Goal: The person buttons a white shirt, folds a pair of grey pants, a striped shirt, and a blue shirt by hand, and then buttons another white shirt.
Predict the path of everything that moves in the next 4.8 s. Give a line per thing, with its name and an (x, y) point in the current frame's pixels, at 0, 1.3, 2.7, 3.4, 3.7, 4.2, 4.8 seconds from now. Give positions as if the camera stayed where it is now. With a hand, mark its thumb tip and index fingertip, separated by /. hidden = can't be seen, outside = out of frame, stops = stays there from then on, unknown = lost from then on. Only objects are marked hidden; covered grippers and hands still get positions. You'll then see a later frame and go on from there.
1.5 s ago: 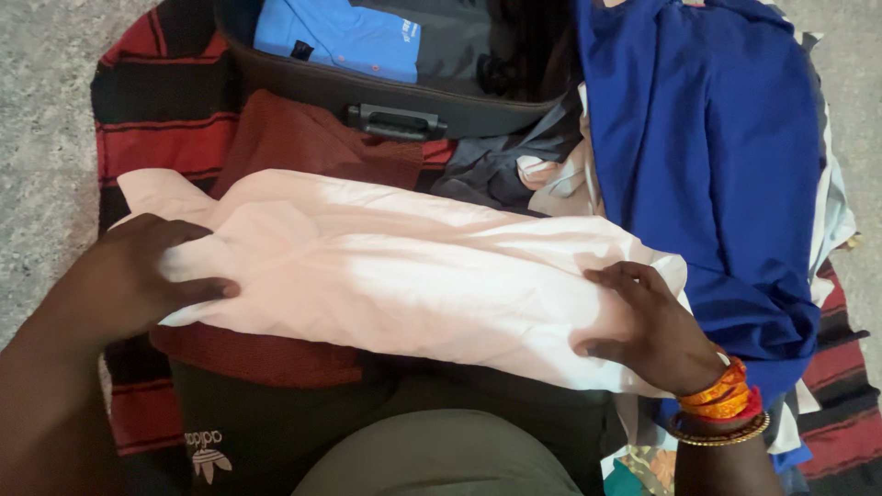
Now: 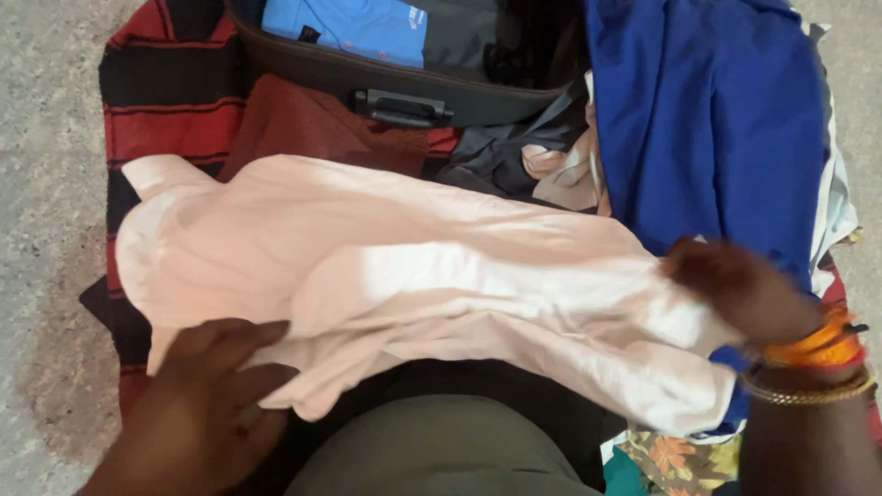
white button-up shirt: (413, 289) (376, 254) (416, 284) (390, 251) (403, 234) (412, 233) (407, 244)
left hand: (268, 412)/(283, 371) (332, 405)/(303, 440) (431, 375)/(436, 366) (309, 206)/(274, 182) (337, 160)/(316, 150) (345, 159)/(332, 156) (348, 181)/(349, 174)
right hand: (678, 268)/(670, 276) (445, 78)/(458, 49) (296, 240)/(294, 200) (321, 170)/(325, 168) (343, 142)/(341, 143) (359, 144)/(359, 143) (363, 172)/(368, 175)

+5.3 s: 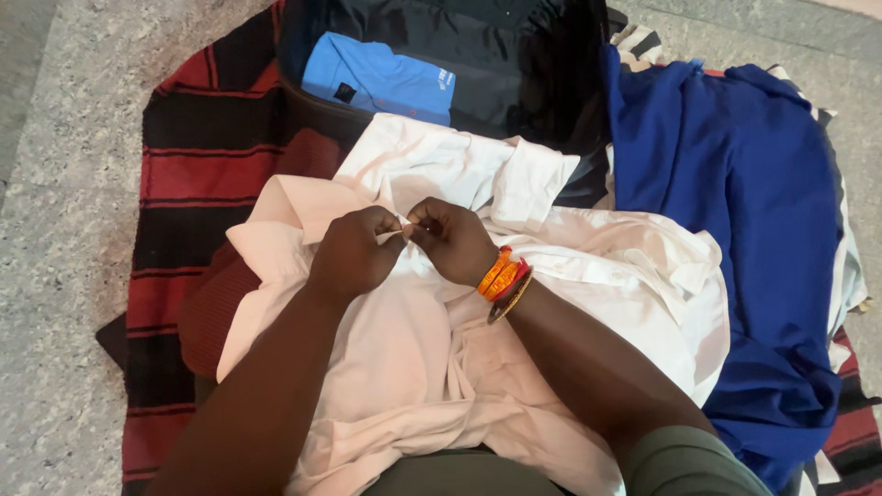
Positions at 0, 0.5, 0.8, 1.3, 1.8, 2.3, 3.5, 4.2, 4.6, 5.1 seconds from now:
left hand: (406, 234)/(395, 232) (405, 234)/(395, 226) (400, 227)/(393, 226) (393, 223)/(391, 224) (395, 214)/(393, 220) (396, 231)/(386, 239) (398, 223)/(396, 220) (392, 225)/(394, 220) (394, 227)/(393, 221) (399, 228)/(394, 224)
right hand: (407, 231)/(410, 230) (412, 226)/(413, 227) (413, 222)/(414, 223) (405, 225)/(413, 225) (408, 218)/(411, 205) (411, 226)/(411, 214) (407, 211)/(408, 214) (403, 212)/(403, 218) (405, 211)/(401, 218) (409, 212)/(397, 224)

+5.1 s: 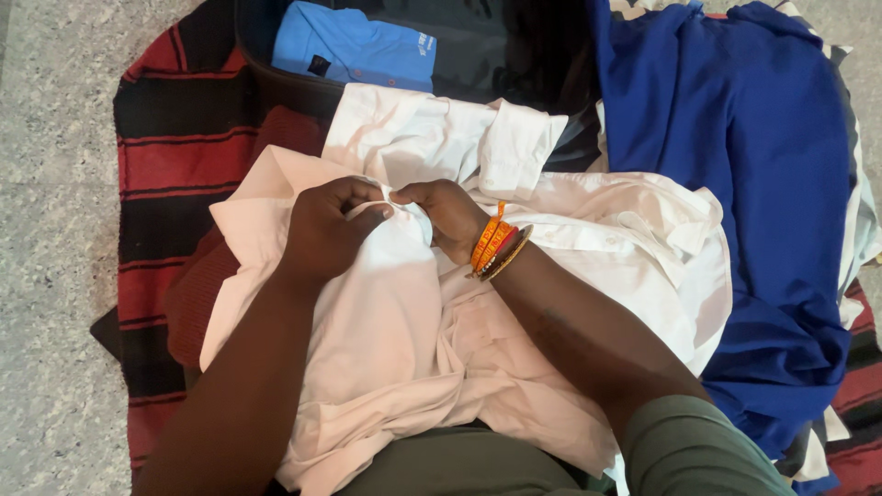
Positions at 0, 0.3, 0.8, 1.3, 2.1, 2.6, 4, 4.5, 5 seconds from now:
left hand: (385, 211)/(381, 207) (388, 214)/(378, 207) (385, 210)/(384, 200) (368, 198)/(371, 188) (401, 220)/(385, 204) (387, 215)/(375, 200) (377, 231)/(380, 212) (380, 207)/(366, 205) (380, 208)/(380, 204)
right hand: (397, 194)/(386, 207) (397, 194)/(386, 205) (399, 193)/(387, 196) (423, 160)/(403, 161) (410, 179)/(413, 157) (393, 206)/(393, 206) (418, 158)/(419, 162) (386, 206)/(399, 196) (400, 191)/(401, 194)

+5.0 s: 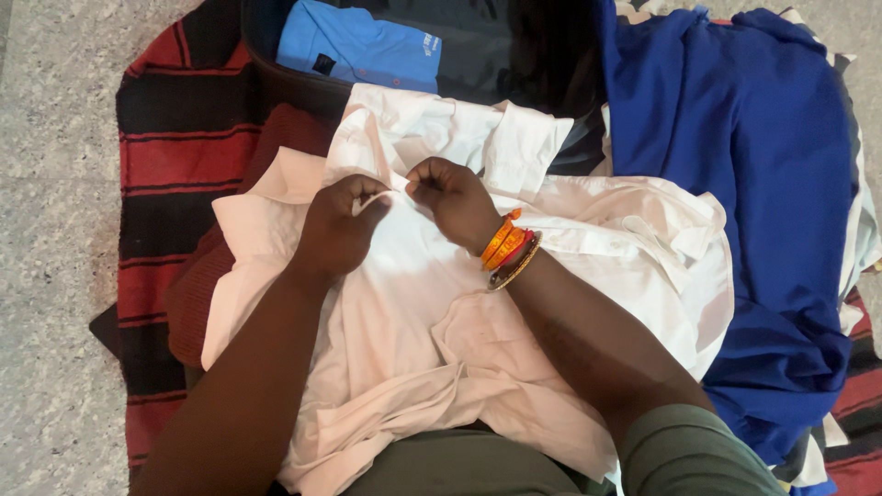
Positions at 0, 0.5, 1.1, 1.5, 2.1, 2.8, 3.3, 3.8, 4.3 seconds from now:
left hand: (388, 204)/(389, 200) (395, 201)/(385, 200) (381, 207)/(387, 198) (403, 233)/(393, 238) (439, 234)/(428, 204) (440, 231)/(426, 221) (430, 219)/(425, 220) (425, 216)/(425, 217) (422, 216)/(423, 216)
right hand: (408, 187)/(410, 190) (400, 197)/(405, 200) (415, 178)/(417, 183) (434, 155)/(435, 163) (433, 153)/(440, 155) (426, 223)/(440, 207) (442, 208)/(442, 209) (440, 207)/(441, 206) (435, 211)/(438, 207)

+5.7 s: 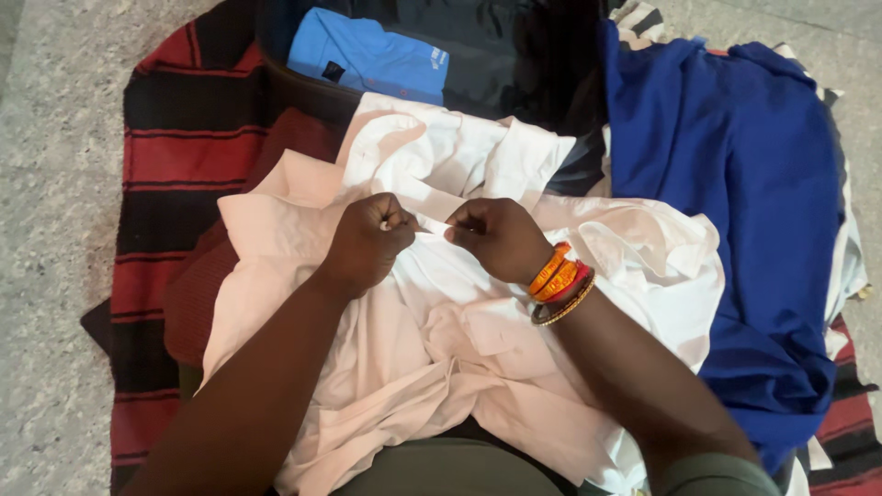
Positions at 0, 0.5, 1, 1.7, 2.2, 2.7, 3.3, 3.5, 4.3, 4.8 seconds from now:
left hand: (410, 233)/(395, 235) (439, 247)/(426, 239) (437, 237)/(432, 238) (436, 233)/(435, 234) (439, 242)/(436, 243) (435, 237)/(435, 239) (435, 238)/(439, 234) (436, 242)/(442, 234) (412, 222)/(407, 229) (428, 239)/(412, 235)
right hand: (449, 237)/(452, 234) (448, 224)/(449, 222) (450, 227)/(450, 226) (450, 225)/(450, 224) (453, 224)/(451, 222) (451, 225)/(452, 224) (451, 220)/(453, 221) (457, 211)/(462, 213) (450, 247)/(453, 239) (452, 239)/(453, 235)

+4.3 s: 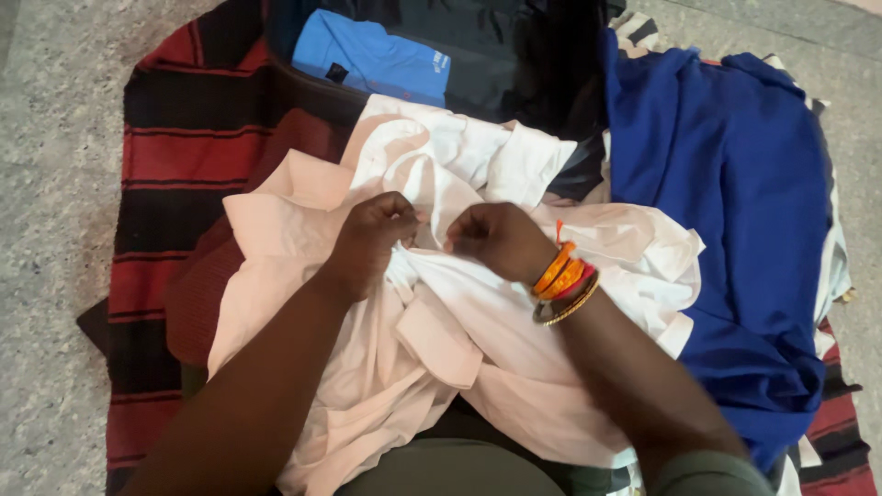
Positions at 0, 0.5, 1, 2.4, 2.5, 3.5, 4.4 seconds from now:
left hand: (417, 220)/(411, 227) (432, 238)/(416, 234) (445, 240)/(429, 237) (440, 234)/(442, 231) (440, 235)/(443, 232) (439, 232)/(441, 231) (439, 237)/(432, 237)
right hand: (453, 246)/(456, 238) (455, 238)/(456, 235) (457, 224)/(459, 220) (454, 229)/(457, 229) (456, 228)/(457, 226) (457, 227)/(457, 227) (454, 217)/(452, 222)

